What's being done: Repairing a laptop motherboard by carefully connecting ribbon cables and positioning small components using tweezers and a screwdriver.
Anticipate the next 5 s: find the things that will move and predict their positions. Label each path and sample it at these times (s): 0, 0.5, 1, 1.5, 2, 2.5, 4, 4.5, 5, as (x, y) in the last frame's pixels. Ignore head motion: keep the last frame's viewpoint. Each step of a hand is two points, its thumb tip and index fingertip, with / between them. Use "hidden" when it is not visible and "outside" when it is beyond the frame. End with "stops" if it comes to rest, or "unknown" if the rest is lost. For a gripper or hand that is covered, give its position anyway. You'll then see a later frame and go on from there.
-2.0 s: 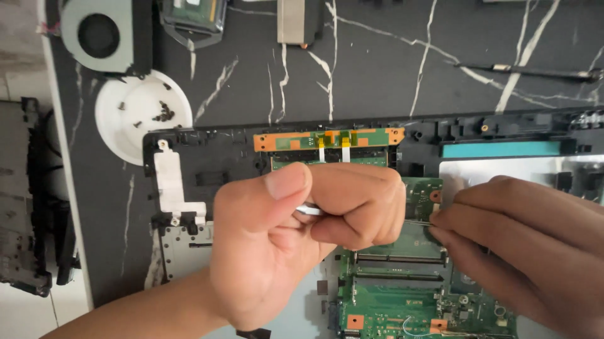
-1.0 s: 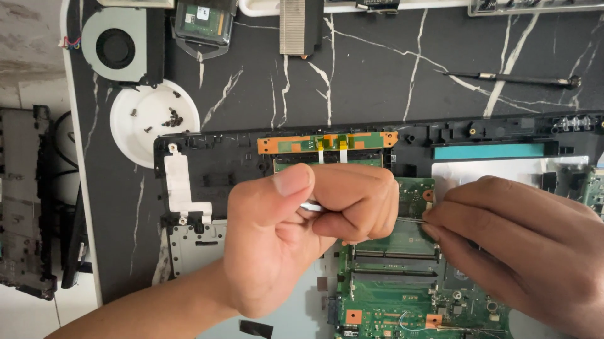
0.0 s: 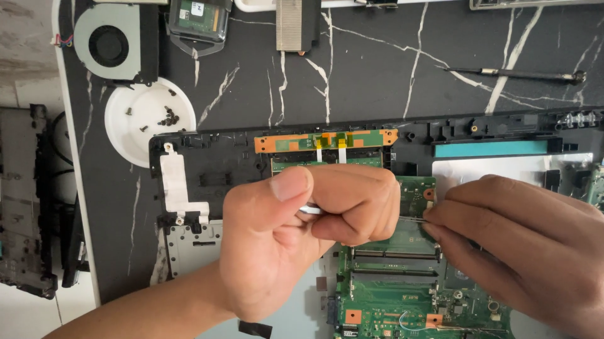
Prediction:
thin white and silver pry tool: (311, 210) (312, 208) (312, 208) (313, 207) (315, 210) (314, 209) (315, 216) (312, 217) (298, 209)
left hand: (305, 178)/(316, 234) (309, 178)/(317, 233) (309, 177)/(317, 233) (311, 177)/(319, 233) (313, 180)/(317, 234) (313, 179)/(314, 234) (314, 188)/(318, 240) (310, 192)/(316, 240) (291, 182)/(309, 232)

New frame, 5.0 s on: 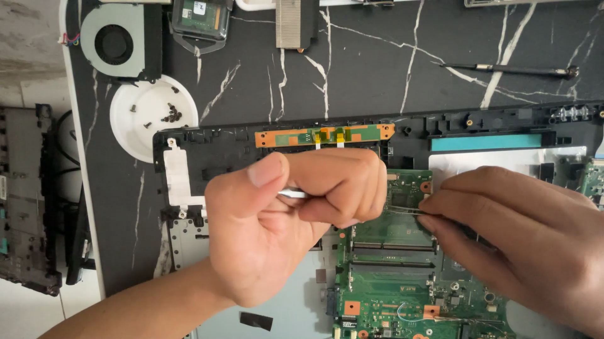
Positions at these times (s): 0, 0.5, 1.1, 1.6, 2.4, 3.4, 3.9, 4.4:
thin white and silver pry tool: (293, 194) (292, 191) (296, 193) (305, 198) (308, 198) (303, 197) stops
left hand: (285, 165)/(305, 219) (282, 163)/(305, 215) (288, 169)/(306, 218) (300, 167)/(311, 223) (303, 171)/(312, 221) (296, 171)/(311, 222) (293, 171)/(307, 222) (289, 170)/(307, 221)

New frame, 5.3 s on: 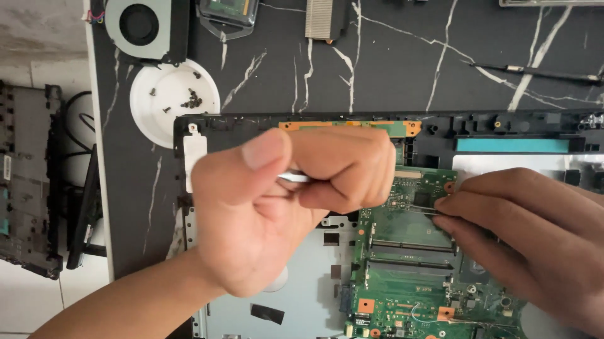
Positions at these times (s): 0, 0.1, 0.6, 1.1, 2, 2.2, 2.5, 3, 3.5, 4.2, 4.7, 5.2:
metal tweezers: (428, 210) (426, 210) (427, 209) (427, 208) (425, 207) (424, 206) (424, 205) (423, 206) (425, 205) (423, 205) (422, 206) (530, 184)
thin white and silver pry tool: (295, 177) (299, 178) (332, 190) (333, 190) (330, 187) (329, 187) (327, 185) (321, 183) (320, 181) (325, 185) (321, 183) (291, 175)
left hand: (283, 138)/(296, 198) (292, 142)/(304, 201) (332, 157)/(332, 214) (332, 157)/(332, 215) (332, 156)/(329, 210) (330, 153)/(328, 210) (329, 152)/(326, 207) (321, 154)/(322, 208) (321, 151)/(321, 205) (325, 157)/(324, 206) (324, 147)/(319, 205) (290, 136)/(294, 199)
right hand: (455, 223)/(447, 208) (453, 223)/(446, 207) (455, 226)/(448, 207) (455, 224)/(448, 208) (453, 220)/(447, 208) (454, 222)/(446, 207) (454, 222)/(446, 207) (451, 220)/(445, 205) (451, 217)/(445, 204) (450, 217)/(445, 204) (452, 220)/(443, 203) (537, 196)/(534, 180)

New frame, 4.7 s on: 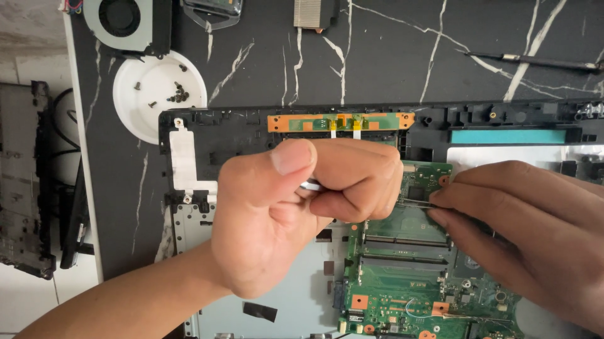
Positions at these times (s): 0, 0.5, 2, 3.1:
metal tweezers: (421, 203) (531, 180) (543, 209) (550, 219)
thin white and silver pry tool: (311, 186) (276, 177) (550, 192) (587, 203)
left hand: (310, 147)/(310, 207) (268, 137)/(283, 202) outside/(502, 220) outside/(546, 238)
right hand: (451, 218)/(442, 201) (538, 192)/(535, 176) (563, 220)/(560, 206) (566, 232)/(563, 219)

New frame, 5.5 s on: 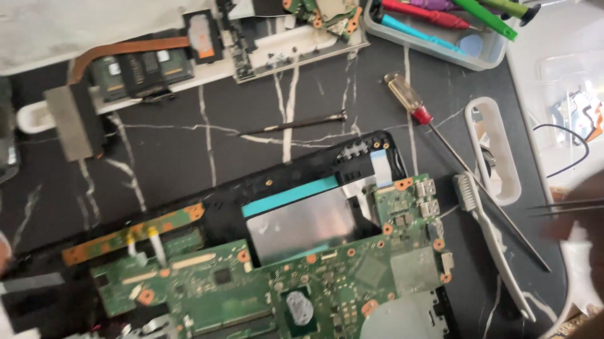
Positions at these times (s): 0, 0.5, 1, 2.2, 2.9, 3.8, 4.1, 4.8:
metal tweezers: hidden (513, 193) (510, 191) (493, 192) (499, 189) outside outside (372, 1)
thin white and silver pry tool: hidden (214, 249) (362, 222) (331, 258) (321, 258) (335, 237) (328, 246) (337, 249)
left hand: (36, 261)/(23, 284) (224, 235)/(215, 270) (341, 207)/(367, 223) (370, 252)/(376, 253) (365, 251)/(368, 253) (371, 241)/(370, 241) (371, 242)/(372, 242) (375, 257)/(378, 252)

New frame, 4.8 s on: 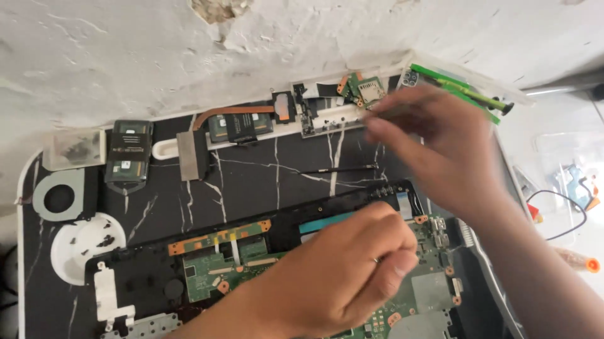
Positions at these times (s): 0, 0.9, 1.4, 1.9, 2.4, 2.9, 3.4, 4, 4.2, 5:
metal tweezers: (396, 111) (348, 103) (344, 107) (347, 104) (364, 96) (459, 134) (484, 202) (487, 215) (483, 218) (480, 220)
thin white and silver pry tool: (377, 259) (371, 253) (368, 249) (368, 250) (365, 247) (363, 239) (361, 242) (367, 243) stops
tiny black screw: hidden hidden (307, 127) (306, 127) (316, 124) (366, 177) (412, 225) (424, 229) (421, 231) (418, 233)
left hand: (402, 264)/(403, 263) (393, 251)/(389, 252) (388, 247)/(389, 247) (387, 247)/(389, 249) (385, 244)/(387, 247) (384, 243)/(384, 246) (388, 236)/(392, 246) (393, 236)/(393, 248) (394, 235)/(396, 246) (399, 236)/(400, 248)
right hand: (378, 134)/(383, 111) (337, 121)/(337, 107) (334, 123)/(333, 111) (333, 119)/(334, 109) (350, 115)/(352, 101) (431, 154)/(436, 137) (468, 216)/(472, 197) (465, 230)/(468, 213) (461, 234)/(465, 217) (458, 238)/(460, 219)

